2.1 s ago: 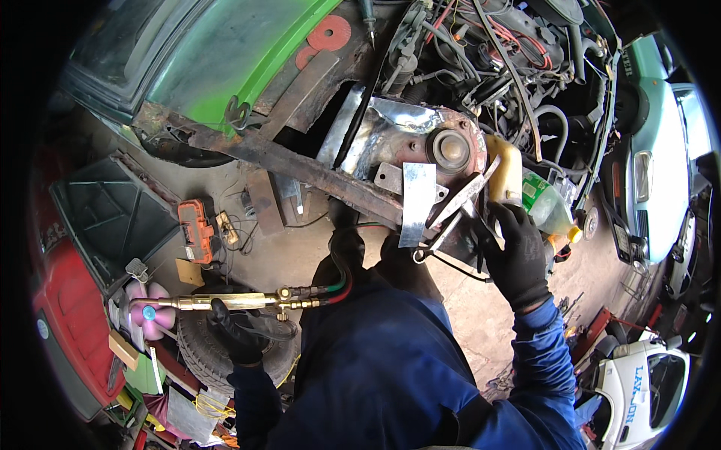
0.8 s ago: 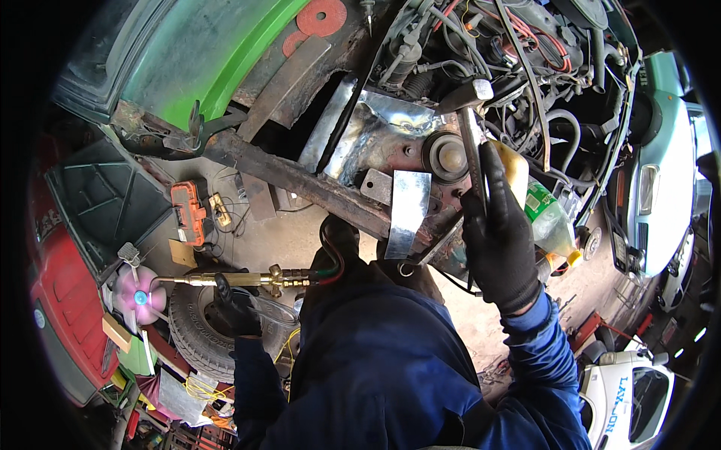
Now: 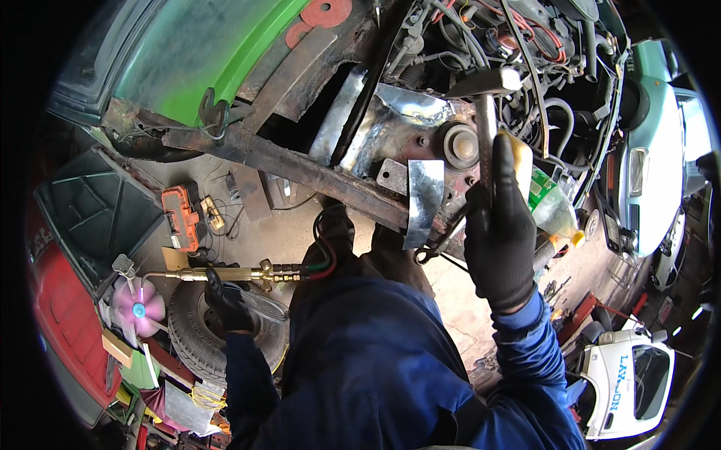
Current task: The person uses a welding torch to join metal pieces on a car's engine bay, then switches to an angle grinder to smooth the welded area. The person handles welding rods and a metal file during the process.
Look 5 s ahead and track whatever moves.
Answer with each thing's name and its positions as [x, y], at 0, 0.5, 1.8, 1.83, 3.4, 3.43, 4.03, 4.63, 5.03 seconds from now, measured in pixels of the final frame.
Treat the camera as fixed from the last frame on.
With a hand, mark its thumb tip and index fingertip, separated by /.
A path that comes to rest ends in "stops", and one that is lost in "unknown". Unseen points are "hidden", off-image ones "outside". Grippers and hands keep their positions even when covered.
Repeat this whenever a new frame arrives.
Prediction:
metal hammer: [487, 133] [486, 136] [485, 225] stops
brass welding torch: [229, 273] [231, 270] [232, 266] [232, 266] [275, 361] [276, 359] [279, 312] [294, 333] [370, 326]
coil of silver welding wire: [261, 305] [261, 303] [261, 300] [261, 300] [321, 385] [321, 385] hidden hidden hidden
left hand: [207, 278]/[218, 266] [209, 272]/[220, 265] [211, 269]/[221, 257] [211, 270]/[221, 258] [233, 359]/[258, 326] [236, 356]/[263, 324] [288, 303]/[283, 280] [285, 286]/[278, 260] [298, 282]/[292, 265]
right hand: [475, 198]/[500, 134] [475, 199]/[499, 138] [495, 260]/[507, 234] [493, 259]/[504, 232] [403, 388]/[380, 333] [402, 388]/[379, 334] [402, 371]/[387, 329] [423, 382]/[412, 344] [483, 377]/[479, 337]

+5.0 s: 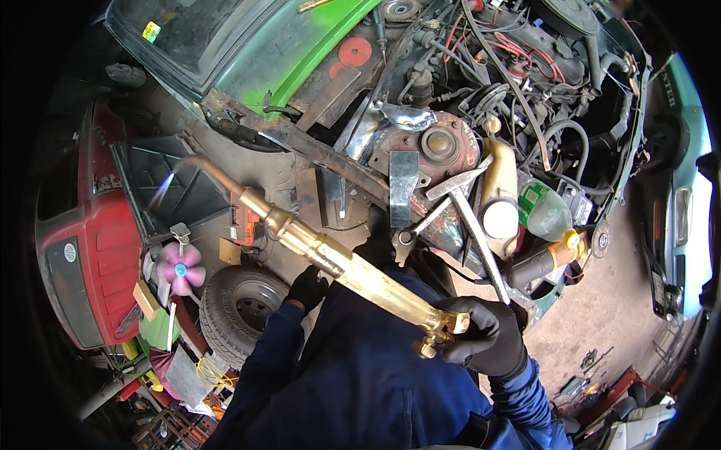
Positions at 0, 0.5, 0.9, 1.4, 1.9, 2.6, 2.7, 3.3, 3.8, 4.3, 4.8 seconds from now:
brass welding torch: [332, 259] [512, 205] [559, 268] [528, 285] [533, 285] [561, 333] [550, 324] [579, 263] [577, 260] [570, 268] [570, 268]
coil of silver welding wire: hidden hidden hidden hidden hidden hidden hidden hidden [183, 142] [318, 38] [290, 49]
left hand: [324, 277]/[323, 263] [316, 275]/[318, 259] [312, 234]/[320, 219] [301, 247]/[308, 238] [304, 235]/[314, 227] [299, 236]/[310, 227] [300, 242]/[310, 232] [308, 237]/[303, 223] [199, 125]/[186, 95] [319, 44]/[329, 5] [278, 57]/[278, 14]
right hand: [434, 360]/[438, 313] [507, 350]/[496, 330] [492, 383]/[469, 352] [459, 387]/[438, 364] [439, 371]/[446, 361] [523, 369]/[527, 362] [516, 363]/[519, 356] [566, 301]/[567, 293] [551, 286]/[575, 288] [560, 315]/[581, 322] [422, 118]/[427, 98]

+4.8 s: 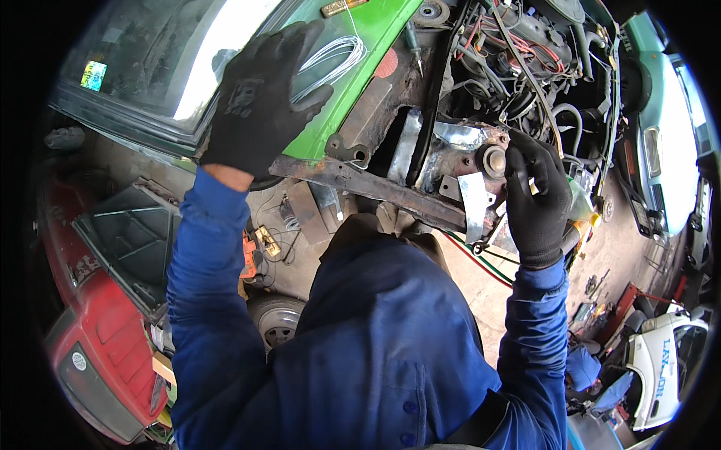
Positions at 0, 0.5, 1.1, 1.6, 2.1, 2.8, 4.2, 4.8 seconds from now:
metal hammer: [520, 221] [520, 221] [520, 221] [520, 221] [520, 220] [508, 200] [516, 214] [516, 214]
coil of silver welding wire: [324, 67] [302, 85] stops
red abrasive disc: [385, 63] [385, 63] [367, 49] [369, 45] [406, 81] [476, 207] [470, 198] [480, 209]
orange angle grinder: [578, 229] [578, 229] [578, 229] [578, 229] [578, 229] [578, 229] [579, 231] [574, 285]
worn gray grinding disc: [607, 209] [607, 209] [607, 209] [607, 209] [607, 209] [607, 209] hidden [619, 259]
left hand: [318, 82]/[321, 21] [448, 193]/[458, 151] [382, 51]/[356, 41] [379, 50]/[358, 42] [418, 96]/[422, 77] [477, 204]/[485, 180] [480, 242]/[487, 215] [502, 253]/[518, 227]
right hand: [514, 160]/[517, 140] [527, 226]/[532, 210] [569, 273]/[580, 262] [533, 254]/[551, 239] [532, 253]/[542, 247] [504, 253]/[517, 234] [566, 245]/[582, 248] [544, 322]/[567, 314]

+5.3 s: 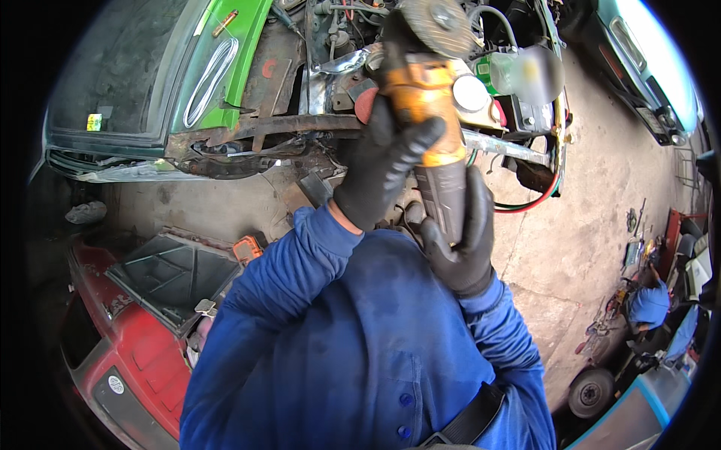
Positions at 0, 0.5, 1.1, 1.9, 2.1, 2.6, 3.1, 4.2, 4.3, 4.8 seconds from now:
orange angle grinder: [430, 129] [228, 253] [299, 225] [346, 227] [371, 216] [376, 214] [391, 204] [367, 199] [359, 203] [315, 200]
worn gray grinding disc: [438, 22] [212, 147] [348, 187] [404, 161] [415, 156] [423, 142] [444, 139] [551, 81] [541, 77] hidden
small metal grinder lock nut: [443, 16] [216, 142] hidden hidden [420, 167] [423, 152] [438, 150] hidden hidden hidden
left hand: [438, 120]/[417, 71] [231, 243]/[194, 155] [336, 235]/[307, 153] [374, 223]/[393, 169] [384, 215]/[397, 161] [399, 200]/[395, 149] [417, 194]/[405, 146] [380, 188]/[368, 146] [370, 190]/[358, 148] [321, 190]/[319, 151]
right hand: [424, 223]/[473, 169] [447, 263]/[494, 188] [320, 224]/[375, 120] [374, 193]/[360, 160] [435, 173]/[403, 128] [435, 163]/[447, 100] [442, 164]/[446, 112] [562, 79]/[560, 78] [550, 77]/[548, 76] [533, 92]/[516, 86]

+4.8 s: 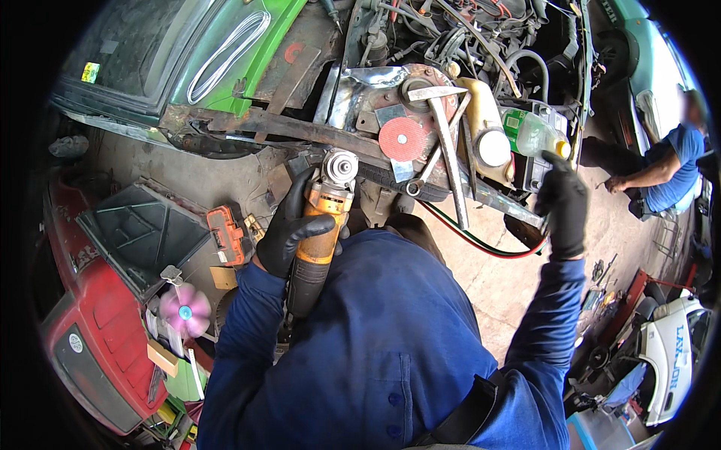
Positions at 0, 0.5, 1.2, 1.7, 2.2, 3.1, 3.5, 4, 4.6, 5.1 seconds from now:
red abrasive disc: [402, 139] [402, 139] [349, 150] [350, 152] [351, 150] [344, 166] [351, 161] [352, 159] stops
orange angle grinder: [321, 227] [306, 214] [304, 211] [307, 209] [306, 209] [307, 224] [308, 219] stops
small metal grinder lock nut: hidden hidden hidden hidden [413, 159] [354, 172] [362, 165] [359, 162] [374, 163] [370, 163]
left hand: [330, 222]/[331, 170] [315, 210]/[327, 155] [317, 199]/[334, 147] [321, 202]/[344, 148] [320, 199]/[341, 145] [321, 216]/[345, 158] [323, 211]/[347, 152] [328, 207]/[349, 152] [331, 207]/[352, 150] [331, 207]/[353, 157]
right hand: [554, 170]/[541, 156] [405, 135]/[431, 135] [389, 147]/[382, 153] [391, 136]/[390, 145] [413, 166]/[411, 127] [365, 200]/[361, 169] [374, 202]/[364, 155] [373, 182]/[370, 150] [397, 189]/[391, 162] [393, 187]/[381, 157]

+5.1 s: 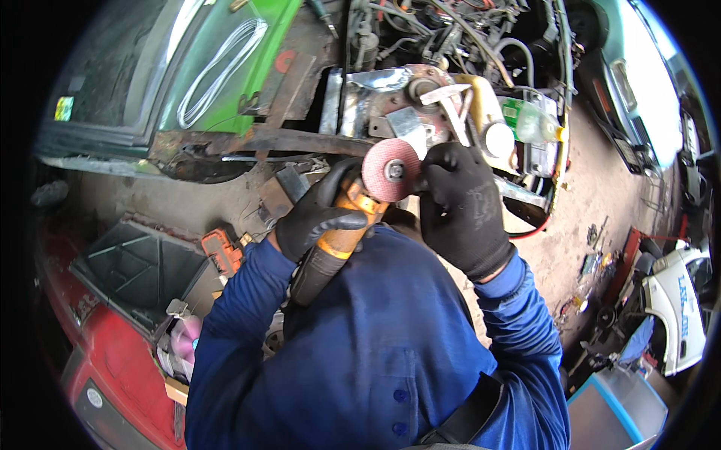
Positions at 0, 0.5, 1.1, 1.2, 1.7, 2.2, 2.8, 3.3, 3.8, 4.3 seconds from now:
metal hammer: [456, 124] [456, 124] [456, 124] [462, 143] [462, 140] [570, 169] [548, 161] [549, 161] hidden hidden
red abrasive disc: [391, 170] [378, 173] [346, 165] [341, 164] [349, 165] [357, 162] [386, 175] [430, 123] [588, 80] [579, 73]
orange angle grinder: [344, 231] [341, 238] [321, 231] [320, 232] [325, 238] [333, 234] [348, 236] [380, 203] [551, 150] [548, 149]
small metal grinder lock nut: [395, 170] [373, 168] [346, 166] [341, 164] [348, 167] [356, 163] [389, 176] [435, 124] [592, 81] [578, 70]
left hand: [367, 220]/[373, 165] [361, 222]/[366, 166] [337, 223]/[337, 168] [333, 221]/[332, 166] [340, 225]/[340, 170] [349, 219]/[347, 167] [370, 231]/[366, 164] [403, 186]/[396, 111] [544, 215]/[507, 125] [533, 226]/[519, 199]
right hand: [425, 193]/[413, 165] [373, 201]/[405, 134] [464, 210]/[505, 171] [471, 202]/[502, 169] [468, 194]/[485, 180] [534, 210]/[540, 212] [531, 193]/[542, 196] [518, 198]/[531, 183] [531, 174]/[524, 154] [590, 146]/[546, 120]

